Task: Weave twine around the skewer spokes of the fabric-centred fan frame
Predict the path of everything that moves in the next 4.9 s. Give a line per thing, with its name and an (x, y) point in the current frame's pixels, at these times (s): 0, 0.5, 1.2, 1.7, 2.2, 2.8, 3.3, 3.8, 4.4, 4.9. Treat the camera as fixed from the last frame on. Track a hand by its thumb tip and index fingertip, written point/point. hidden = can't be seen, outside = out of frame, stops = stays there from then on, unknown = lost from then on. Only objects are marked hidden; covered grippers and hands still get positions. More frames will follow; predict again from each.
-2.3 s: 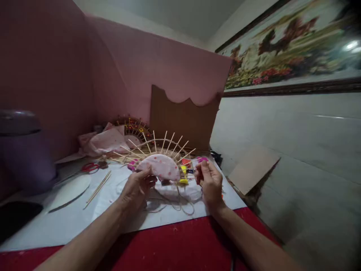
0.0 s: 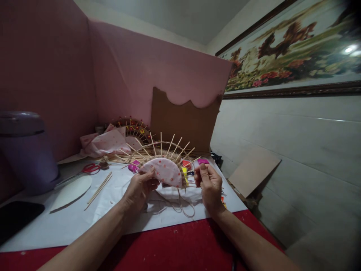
fan frame with pink fabric centre and skewer spokes: (162, 165) (162, 165) (158, 157) (156, 154) (161, 153) (154, 155) (145, 158) (159, 152) (159, 177) (159, 173)
length of jute twine: (182, 202) (181, 201) (180, 202) (177, 200) (175, 200) (164, 201) (157, 203) (176, 199) (131, 150) (147, 133)
left hand: (157, 171)/(156, 170) (157, 169)/(157, 170) (148, 166)/(147, 166) (149, 161)/(150, 163) (157, 167)/(158, 160) (159, 173)/(165, 162) (160, 166)/(168, 172) (164, 169)/(164, 171) (170, 182)/(168, 180) (168, 179)/(166, 179)
right hand: (203, 165)/(197, 172) (197, 168)/(197, 173) (201, 168)/(195, 179) (196, 172)/(192, 185) (180, 176)/(177, 170) (166, 163)/(159, 165) (167, 171)/(158, 180) (123, 160)/(133, 156) (104, 124)/(105, 118) (132, 90)/(134, 88)

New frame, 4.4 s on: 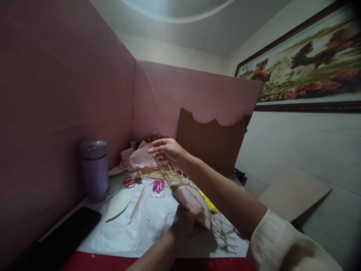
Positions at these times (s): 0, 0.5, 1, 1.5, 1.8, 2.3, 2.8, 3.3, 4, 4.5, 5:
fan frame with pink fabric centre and skewer spokes: (192, 200) (190, 195) (191, 194) (165, 169) (161, 168) (162, 168) (165, 173) (163, 175) stops
length of jute twine: (172, 175) (183, 156) (229, 163) (207, 204) (210, 212) (205, 211) (210, 213) (209, 215) (204, 216) (201, 213) (204, 215)
left hand: (205, 209)/(201, 205) (200, 203)/(196, 201) (197, 206)/(198, 204) (176, 177)/(175, 177) (171, 176)/(169, 177) (171, 177)/(170, 176) (186, 186)/(189, 182) (189, 186)/(194, 182) (189, 186)/(192, 181) (187, 186)/(191, 183) (186, 187)/(190, 184)
right hand: (152, 151)/(153, 145) (172, 119)/(174, 117) (232, 126)/(231, 127) (233, 155)/(237, 157) (216, 184)/(208, 176) (202, 186)/(202, 191) (204, 190)/(202, 193) (203, 191)/(203, 195) (204, 194)/(207, 201) (204, 194)/(206, 201) (202, 193)/(201, 200)

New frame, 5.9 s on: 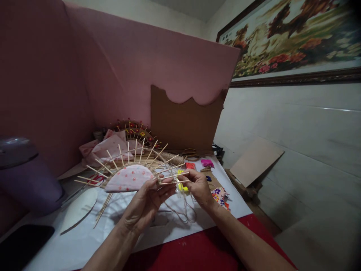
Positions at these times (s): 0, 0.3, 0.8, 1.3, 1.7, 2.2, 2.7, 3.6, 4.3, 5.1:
fan frame with pink fabric centre and skewer spokes: (131, 172) (129, 172) (131, 170) (138, 171) (136, 172) (132, 171) (133, 173) (127, 179) (126, 184) (128, 177)
length of jute twine: (184, 202) (184, 202) (184, 203) (185, 205) (185, 205) (184, 204) (185, 207) (176, 205) stops
left hand: (158, 178)/(164, 176) (157, 178)/(162, 176) (160, 180)/(167, 177) (166, 186)/(174, 183) (164, 184)/(173, 180) (163, 181)/(169, 178) (161, 181)/(166, 180) (160, 181)/(165, 177) (164, 183)/(168, 178) (159, 180)/(162, 177)
right hand: (179, 178)/(180, 180) (188, 176)/(189, 178) (188, 174)/(188, 178) (178, 181)/(181, 184) (180, 180)/(182, 182) (177, 186)/(178, 187) (179, 189)/(180, 182) (176, 184)/(177, 187) (177, 184)/(177, 185) (178, 187)/(176, 186)

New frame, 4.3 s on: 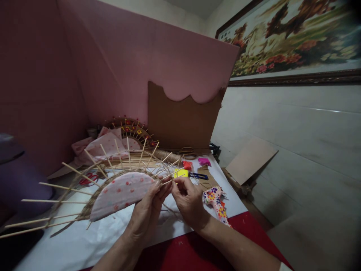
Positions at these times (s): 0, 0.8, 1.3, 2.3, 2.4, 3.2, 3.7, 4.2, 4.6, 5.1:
fan frame with pink fabric centre and skewer spokes: (121, 184) (123, 177) (127, 171) (133, 168) (133, 168) (134, 169) (133, 168) (130, 165) (137, 165) (144, 167)
length of jute twine: (170, 205) (171, 204) (180, 207) (182, 202) (181, 202) (182, 203) (182, 202) (182, 203) (182, 204) (184, 200)
left hand: (161, 183)/(165, 178) (156, 179)/(159, 176) (158, 184)/(161, 180) (164, 187)/(168, 185) (163, 186)/(168, 184) (164, 187)/(170, 182) (164, 186)/(171, 184) (165, 185)/(171, 186) (167, 189)/(172, 189) (170, 192)/(174, 187)
right hand: (174, 184)/(174, 185) (175, 186)/(173, 186) (174, 183)/(173, 184) (182, 178)/(184, 181) (183, 177)/(186, 182) (181, 178)/(184, 183) (182, 176)/(186, 182) (182, 179)/(186, 185) (183, 193)/(183, 196) (187, 178)/(189, 181)

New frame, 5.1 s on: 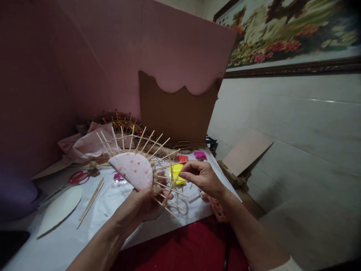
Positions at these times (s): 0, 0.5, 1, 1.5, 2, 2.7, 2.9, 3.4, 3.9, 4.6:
fan frame with pink fabric centre and skewer spokes: (135, 163) (136, 164) (138, 165) (143, 170) (144, 171) (143, 169) (141, 168) (137, 166) (139, 165) (149, 168)
left hand: (163, 188)/(167, 183) (163, 190)/(167, 182) (164, 192)/(168, 188) (160, 192)/(165, 187) (159, 188)/(162, 186) (160, 192)/(166, 192) (161, 192)/(168, 193) (158, 190)/(162, 185) (161, 190)/(165, 181) (167, 199)/(173, 202)
right hand: (180, 174)/(183, 176) (176, 175)/(177, 177) (174, 175)/(176, 178) (172, 177)/(177, 181) (170, 180)/(176, 183) (170, 183)/(173, 186) (170, 183)/(173, 185) (175, 175)/(175, 178) (184, 168)/(185, 170) (188, 170)/(187, 170)

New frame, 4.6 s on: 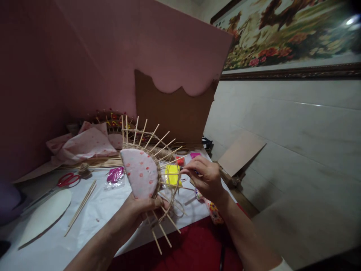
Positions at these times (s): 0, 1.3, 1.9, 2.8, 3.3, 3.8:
fan frame with pink fabric centre and skewer spokes: (144, 170) (147, 173) (147, 173) (153, 175) (156, 177) (158, 179)
length of jute twine: (177, 194) (180, 191) (180, 191) (184, 186) (185, 188) (187, 190)
left hand: (163, 202)/(168, 205) (161, 207)/(168, 217) (161, 209)/(169, 219) (161, 214)/(167, 220) (164, 214)/(169, 216) (165, 218)/(169, 220)
right hand: (184, 172)/(183, 172) (184, 165)/(186, 169) (184, 165)/(187, 170) (194, 159)/(196, 163) (187, 165)/(191, 168) (186, 167)/(191, 170)

